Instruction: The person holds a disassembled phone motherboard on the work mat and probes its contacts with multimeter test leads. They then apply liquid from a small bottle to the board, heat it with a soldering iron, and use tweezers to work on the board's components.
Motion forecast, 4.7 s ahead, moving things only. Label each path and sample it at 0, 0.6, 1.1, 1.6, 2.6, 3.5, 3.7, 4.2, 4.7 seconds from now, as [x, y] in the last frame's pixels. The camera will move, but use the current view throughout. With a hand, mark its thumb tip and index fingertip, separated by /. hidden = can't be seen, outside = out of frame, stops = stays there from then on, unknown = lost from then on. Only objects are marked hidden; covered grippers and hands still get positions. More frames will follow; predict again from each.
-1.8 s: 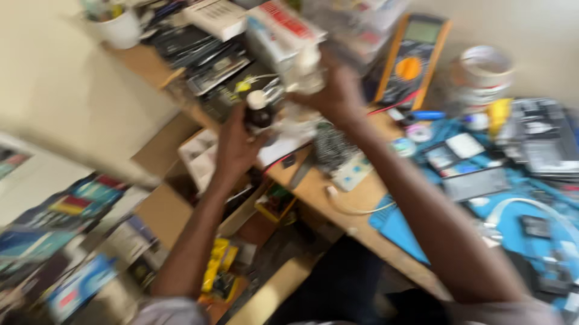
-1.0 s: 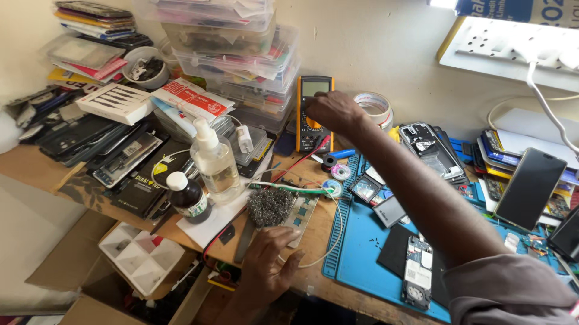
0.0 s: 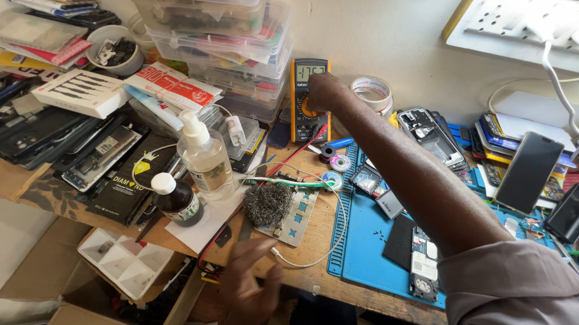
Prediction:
red multimeter test probe: hidden hidden outside outside [502, 293] [461, 284] stops
black multimeter test probe: hidden hidden hidden hidden [371, 225] [390, 233] [391, 232] [401, 232] [401, 232]
left hand: [278, 262]/[262, 244] [234, 256]/[238, 242] outside [169, 283]/[163, 247] [400, 231]/[396, 226] [416, 244]/[416, 241] [416, 244]/[415, 243] [422, 242]/[416, 236] [421, 242]/[415, 235]
right hand: [317, 110]/[318, 106] [301, 114]/[311, 94] outside/[294, 323] outside [485, 254]/[464, 247] [433, 260]/[436, 246] stops

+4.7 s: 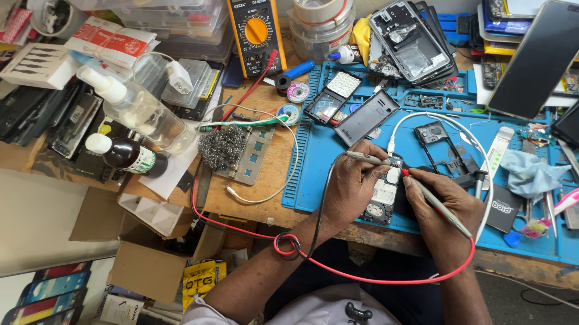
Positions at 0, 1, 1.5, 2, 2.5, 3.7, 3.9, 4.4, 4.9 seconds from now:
red multimeter test probe: [436, 203] [422, 201] [425, 196] [441, 189] [435, 186] [431, 185] stops
black multimeter test probe: [369, 159] [351, 168] [358, 175] [360, 177] [362, 177] [363, 179] [367, 177] stops
right hand: [407, 183]/[413, 169] [396, 180]/[401, 165] [397, 178]/[402, 164] [407, 174]/[410, 162] [402, 171]/[404, 159] stops

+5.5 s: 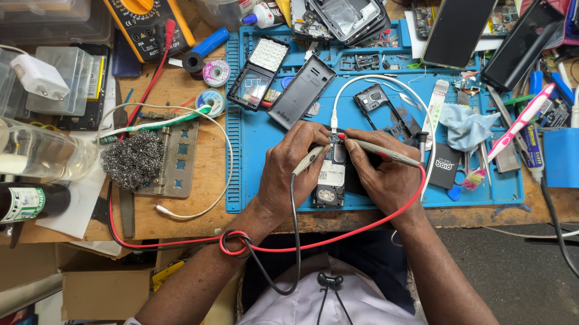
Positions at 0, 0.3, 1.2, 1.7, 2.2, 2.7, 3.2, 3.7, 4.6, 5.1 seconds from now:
red multimeter test probe: [380, 151] [377, 152] [375, 154] [375, 153] [376, 153] [398, 155] [392, 158] [397, 155] [283, 218] [155, 281]
black multimeter test probe: [309, 159] [309, 159] [309, 161] [312, 160] [314, 158] [303, 155] [302, 152] [309, 150] [274, 213] [169, 302]
left hand: [329, 150]/[325, 139] [329, 149]/[325, 139] [329, 152]/[326, 141] [329, 150]/[324, 139] [329, 151]/[326, 138] [336, 150]/[326, 141] [335, 152]/[325, 143] [337, 150]/[326, 143] [258, 211]/[270, 197] [159, 272]/[178, 274]
right hand: [347, 143]/[345, 130] [345, 145]/[343, 131] [345, 146]/[343, 132] [346, 144]/[345, 131] [346, 144]/[344, 130] [363, 147]/[362, 137] [357, 148]/[358, 139] [362, 145]/[361, 138] [290, 254]/[302, 238] [363, 160]/[324, 139]

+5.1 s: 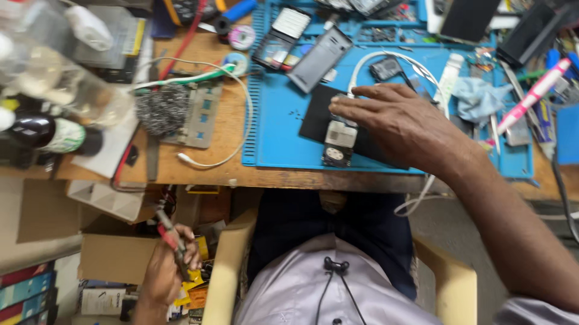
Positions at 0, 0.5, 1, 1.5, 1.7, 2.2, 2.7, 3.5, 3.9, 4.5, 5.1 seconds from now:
phone motherboard with screen: [341, 132] [358, 114] [510, 136] [524, 213] [505, 202] [471, 198] [491, 197] [497, 202] [506, 209] [483, 180] [370, 114]
white USB charging cable: [427, 72] [460, 172] [438, 242] [418, 262] [417, 261] [390, 226] [399, 240] [413, 259] [419, 261] [399, 260] [405, 195]
black phone midframe: [391, 74] [391, 74] [391, 74] [376, 64] [331, 47] hidden hidden [227, 35] stops
dark gray phone back cover: [319, 60] [319, 60] [319, 60] [319, 60] [314, 55] [302, 47] [283, 43] [246, 35] stops
black rectangular pad: [355, 129] [355, 129] [355, 129] [355, 129] [355, 129] [355, 129] [355, 129] [361, 72] [355, 70] stops
black and silver precision screwdriver: [427, 133] [427, 133] [427, 133] [427, 133] [427, 133] [427, 133] [427, 133] [427, 133] [420, 144] [463, 78] [463, 78]
left hand: [172, 228]/[189, 235] [194, 224]/[191, 209] [361, 138]/[396, 113] [350, 86]/[360, 90] [313, 57]/[320, 53] [314, 56]/[325, 29] [272, 18]/outside [364, 54]/[363, 48] [404, 126]/[422, 132] [413, 137]/[421, 121] [349, 110]/[375, 90]
right hand: [374, 130]/[338, 108] [388, 101]/[384, 86] [504, 154]/[513, 140] [516, 227]/[526, 214] [500, 220]/[512, 208] [476, 213]/[484, 205] [490, 211]/[498, 206] [490, 221]/[506, 208] [497, 228]/[512, 213] [472, 207]/[476, 190] [395, 176]/[403, 163]

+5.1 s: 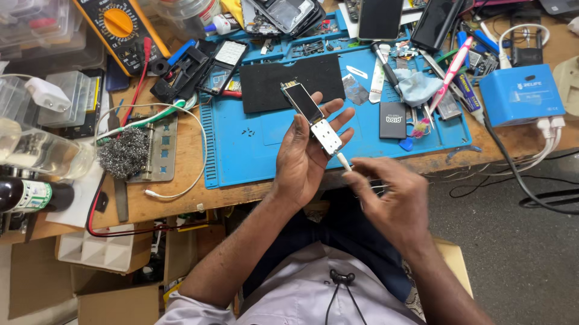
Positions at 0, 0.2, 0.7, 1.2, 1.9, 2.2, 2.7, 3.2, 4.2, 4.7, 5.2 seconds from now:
phone motherboard with screen: [312, 118] [313, 124] [280, 114] [298, 124] [300, 127] [292, 129] [285, 124] [281, 120] [288, 129] [314, 135] [333, 159]
white USB charging cable: [360, 184] [358, 200] [383, 217] hidden hidden hidden hidden hidden hidden hidden hidden
white keypad dome sheet: [326, 136] [328, 143] [294, 135] [309, 146] [313, 147] [326, 131] [333, 126] [324, 128] hidden hidden hidden
left hand: [293, 119]/[317, 97] [302, 123]/[321, 97] [262, 115]/[292, 93] [288, 127]/[309, 104] [290, 128]/[310, 106] [276, 126]/[301, 107] [313, 134]/[298, 101] [312, 131]/[297, 100] [265, 121]/[302, 110] [306, 143]/[308, 121] [314, 197]/[313, 163]
right hand: [349, 170]/[354, 156] [342, 170]/[339, 168] [422, 193]/[422, 180] [320, 167]/[313, 156] [328, 150]/[331, 147] [344, 130]/[342, 129] [356, 126]/[351, 127] [344, 129]/[340, 133] unknown

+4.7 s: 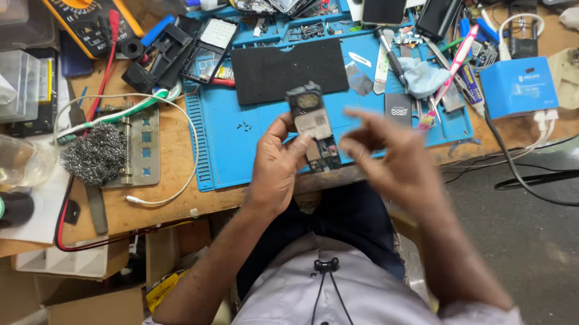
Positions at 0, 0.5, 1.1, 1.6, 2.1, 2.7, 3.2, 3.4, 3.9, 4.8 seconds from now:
phone motherboard with screen: [314, 128] [331, 152] [333, 152] [334, 152] [335, 152] [337, 153] [334, 157] [332, 154] [337, 154] [337, 153]
silver tweezers: hidden [436, 111] [436, 111] [436, 111] [436, 111] [436, 111] hidden hidden hidden [416, 177]
left hand: [307, 137]/[307, 113] [317, 194]/[317, 159] [341, 198]/[330, 156] [339, 198]/[333, 157] [342, 197]/[336, 157] [339, 198]/[336, 150] [333, 196]/[338, 140] [330, 201]/[335, 142] [339, 201]/[335, 137] [345, 201]/[342, 144]
right hand: [340, 137]/[343, 100] [353, 177]/[351, 150] [363, 180]/[357, 167] [356, 180]/[357, 171] [369, 190]/[352, 166] [379, 171]/[371, 153] [442, 124]/[446, 110] [423, 112]/[432, 100] [526, 126]/[545, 105] [380, 175]/[382, 164]

